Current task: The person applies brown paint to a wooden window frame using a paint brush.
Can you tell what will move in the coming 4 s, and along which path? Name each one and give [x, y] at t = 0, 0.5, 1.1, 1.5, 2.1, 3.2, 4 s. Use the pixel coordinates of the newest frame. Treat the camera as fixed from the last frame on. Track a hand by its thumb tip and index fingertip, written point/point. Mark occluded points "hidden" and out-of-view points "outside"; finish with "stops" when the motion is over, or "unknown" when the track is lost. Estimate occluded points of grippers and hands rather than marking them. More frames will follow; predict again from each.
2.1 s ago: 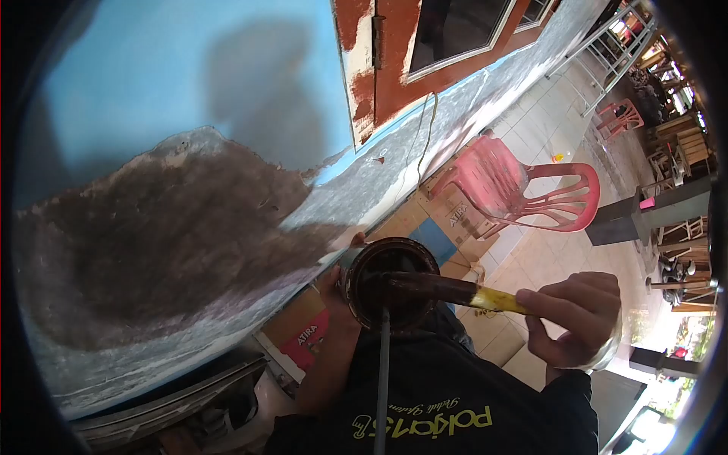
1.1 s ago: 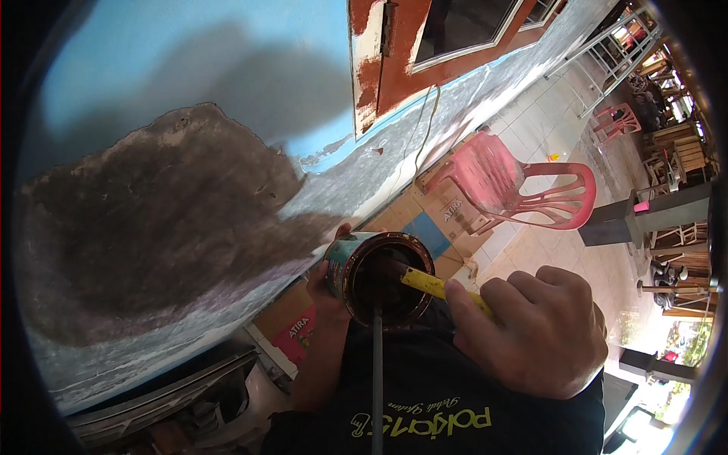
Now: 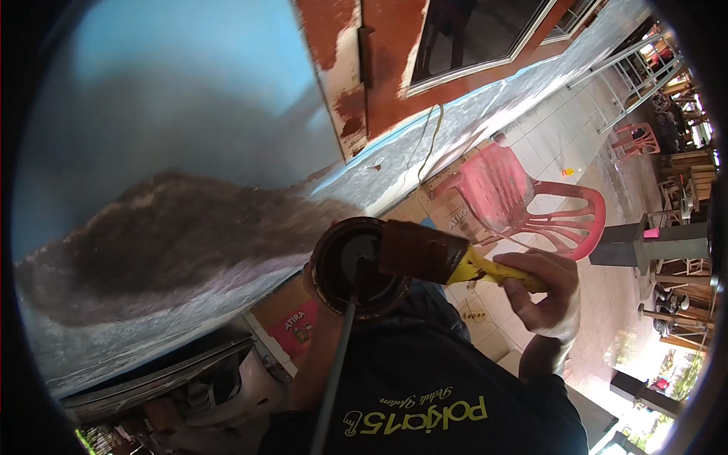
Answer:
yellow-handled paint brush: [455, 262] [471, 205] [498, 201] [490, 203] [468, 189] [447, 127] [434, 129]
can of brown paint with stirring rod: [361, 268] [369, 243] [359, 234] [384, 233] [392, 213] [376, 238] [364, 247]
left hand: [312, 256]/[337, 222] [356, 214]/[374, 186] [352, 215]/[372, 194] [359, 210]/[381, 184] [340, 218]/[361, 183] [336, 231]/[349, 202] [333, 237]/[343, 205]
right hand: [509, 283]/[502, 255] [516, 216]/[509, 190] [526, 232]/[523, 204] [522, 227]/[522, 200] [505, 215]/[501, 190] [465, 158]/[473, 135] [454, 163]/[463, 137]

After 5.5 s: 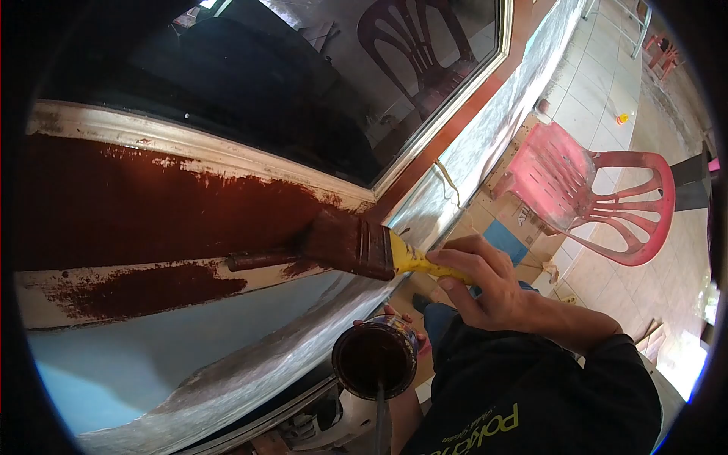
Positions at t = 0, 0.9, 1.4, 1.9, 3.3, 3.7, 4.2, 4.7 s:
yellow-handled paint brush: [387, 253] [387, 239] [440, 243] [473, 307] [401, 263] [392, 265] [398, 264] [391, 258]
can of brown paint with stirring rod: [375, 356] [375, 360] [378, 357] [401, 344] [411, 357] stops
left hand: [351, 343]/[377, 314] [360, 358]/[377, 315] [359, 338]/[386, 312] [352, 355]/[368, 314] [372, 368]/[378, 335] [371, 366]/[376, 334] unknown
right hand: [446, 276]/[440, 253] [447, 272]/[444, 250] [477, 277]/[475, 249] [529, 324]/[535, 300] [439, 268]/[430, 263] [430, 268]/[418, 263] [437, 268]/[426, 264] [431, 265]/[418, 263]

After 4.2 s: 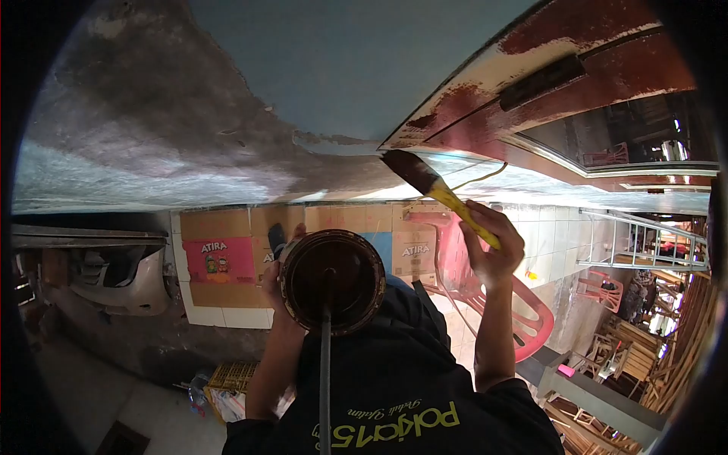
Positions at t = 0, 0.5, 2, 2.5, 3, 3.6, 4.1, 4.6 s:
yellow-handled paint brush: [438, 190] [447, 182] [475, 169] [476, 183] [462, 164] [460, 161] [451, 159] [460, 172]
can of brown paint with stirring rod: [326, 282] [324, 284] [312, 285] [309, 289] [308, 291] [298, 292] [283, 303] [285, 303]
right hand: [464, 224]/[475, 214] [469, 218]/[479, 208] [495, 212]/[512, 208] [499, 228]/[506, 210] [480, 205]/[488, 185] [478, 202]/[487, 182] [472, 200]/[479, 181] [480, 216]/[485, 195]

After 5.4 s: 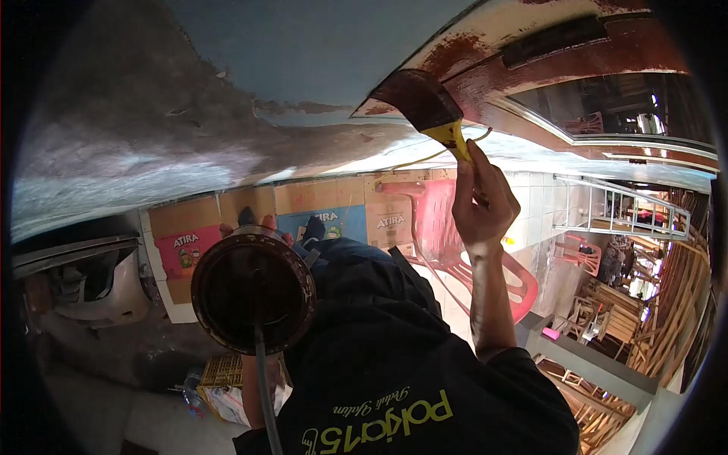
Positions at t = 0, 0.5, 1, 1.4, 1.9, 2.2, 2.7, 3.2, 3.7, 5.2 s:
yellow-handled paint brush: [439, 122] [456, 118] [450, 129] [479, 141] [485, 144] [479, 123] [443, 127] [457, 153] [427, 125] [434, 153]
left hand: [212, 272]/[224, 221] [211, 272]/[226, 223] [217, 256]/[239, 216] [218, 270]/[224, 223] [210, 280]/[221, 225] [203, 280]/[221, 222] [213, 274]/[224, 228] [216, 266]/[244, 225] [222, 237]/[264, 207] [210, 260]/[232, 227]
right hand: [462, 167]/[472, 146] [477, 167]/[485, 144] [468, 177]/[475, 156] [489, 188]/[493, 169] [495, 184]/[497, 165] [486, 169]/[493, 151] [438, 167]/[446, 155] [458, 200]/[460, 182] [430, 165]/[431, 153] [455, 188]/[462, 173]

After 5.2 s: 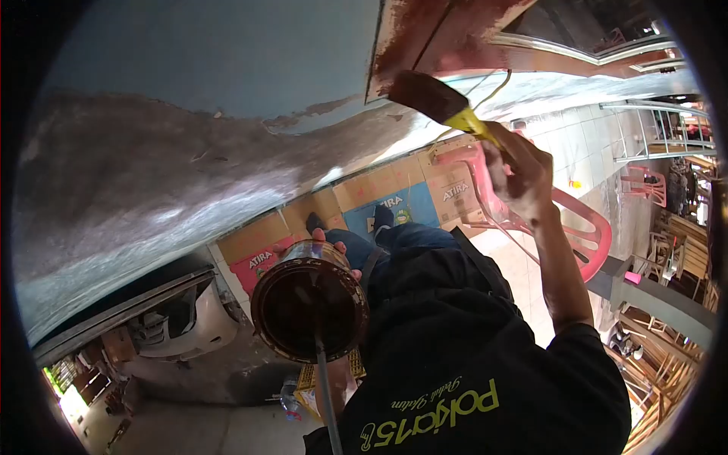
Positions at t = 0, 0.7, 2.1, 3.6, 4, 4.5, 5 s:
yellow-handled paint brush: [455, 114] [436, 99] [458, 113] [463, 99] [438, 101] [446, 108] [450, 123]
left hand: [271, 273]/[284, 238] [270, 261]/[303, 237] [272, 275]/[290, 240] [263, 269]/[312, 243] [277, 279]/[298, 243] [267, 296]/[285, 249] [275, 268]/[306, 237]
right hand: [487, 143]/[489, 126] [468, 129]/[471, 113] [480, 146]/[485, 127] [484, 132]/[489, 119] [471, 135]/[476, 119] [469, 142]/[475, 125] [476, 152]/[483, 134]

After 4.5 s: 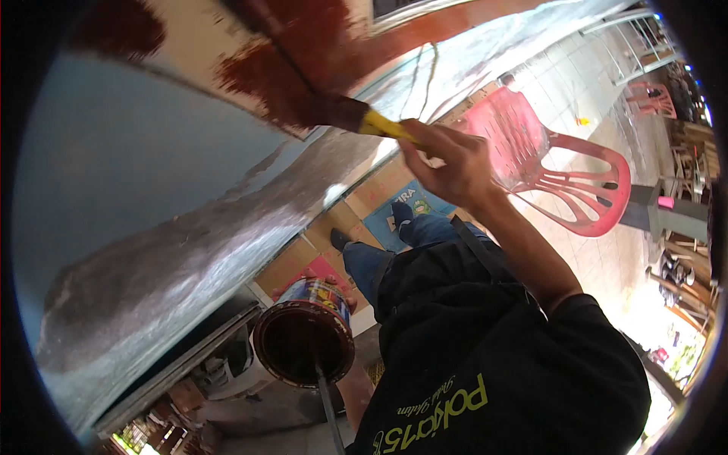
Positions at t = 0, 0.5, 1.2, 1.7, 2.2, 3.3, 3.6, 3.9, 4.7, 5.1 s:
yellow-handled paint brush: [366, 119] [378, 131] [357, 112] [361, 124] [392, 133] [450, 87] [528, 112] [570, 151] [541, 278] [449, 312]
can of brown paint with stirring rod: [305, 336] [306, 329] [304, 322] [302, 320] [302, 311] [304, 312] [315, 304] [340, 290] [387, 269] [380, 271]
left hand: [272, 331]/[278, 290] [272, 308]/[289, 276] [268, 291]/[299, 261] [269, 300]/[279, 263] [273, 295]/[273, 264] [269, 286]/[307, 254] [286, 282]/[304, 249] [312, 279]/[315, 236] [315, 268]/[336, 215] [305, 277]/[325, 222]
right hand: [405, 142]/[403, 124] [417, 148]/[415, 129] [398, 135]/[399, 116] [406, 144]/[403, 125] [420, 151]/[420, 134] [476, 116]/[478, 103] [568, 152]/[549, 137] [602, 198]/[586, 169] [603, 321]/[633, 265] [510, 359]/[559, 300]

